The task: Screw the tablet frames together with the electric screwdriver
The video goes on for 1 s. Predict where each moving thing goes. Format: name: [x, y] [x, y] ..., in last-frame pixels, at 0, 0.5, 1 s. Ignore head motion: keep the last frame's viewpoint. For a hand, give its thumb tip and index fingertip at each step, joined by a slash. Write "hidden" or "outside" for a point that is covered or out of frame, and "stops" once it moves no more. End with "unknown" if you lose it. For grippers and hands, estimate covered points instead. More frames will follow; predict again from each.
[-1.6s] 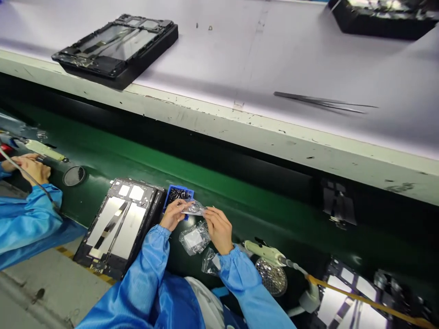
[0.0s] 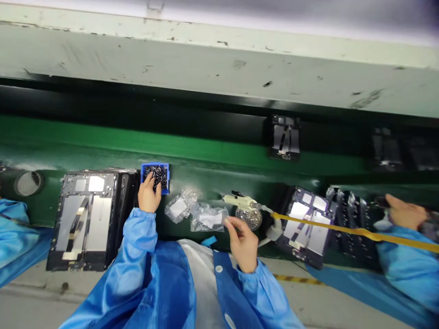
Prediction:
clear plastic parts bag: [209, 217] [210, 226] [199, 225]
clear plastic parts bag: [179, 207] [184, 197] [179, 206]
clear plastic parts bag: [204, 229] [210, 243] hidden
left hand: [158, 184]/[157, 178] [191, 211]/[183, 195] [175, 208]/[173, 205]
right hand: [228, 222]/[227, 219] [229, 242]/[222, 234] [210, 219]/[209, 223]

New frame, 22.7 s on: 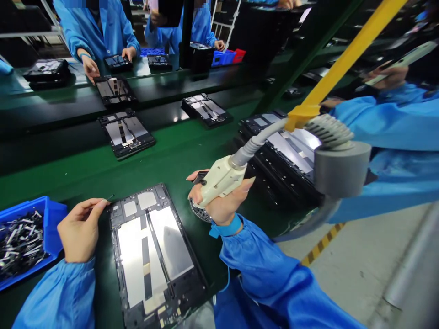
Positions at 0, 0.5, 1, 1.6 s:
cream electric screwdriver: [221, 179] [218, 184] [159, 183] [87, 182]
left hand: [105, 201]/[102, 200] [109, 201]/[109, 201] [118, 204]/[118, 209] [119, 207]/[124, 207]

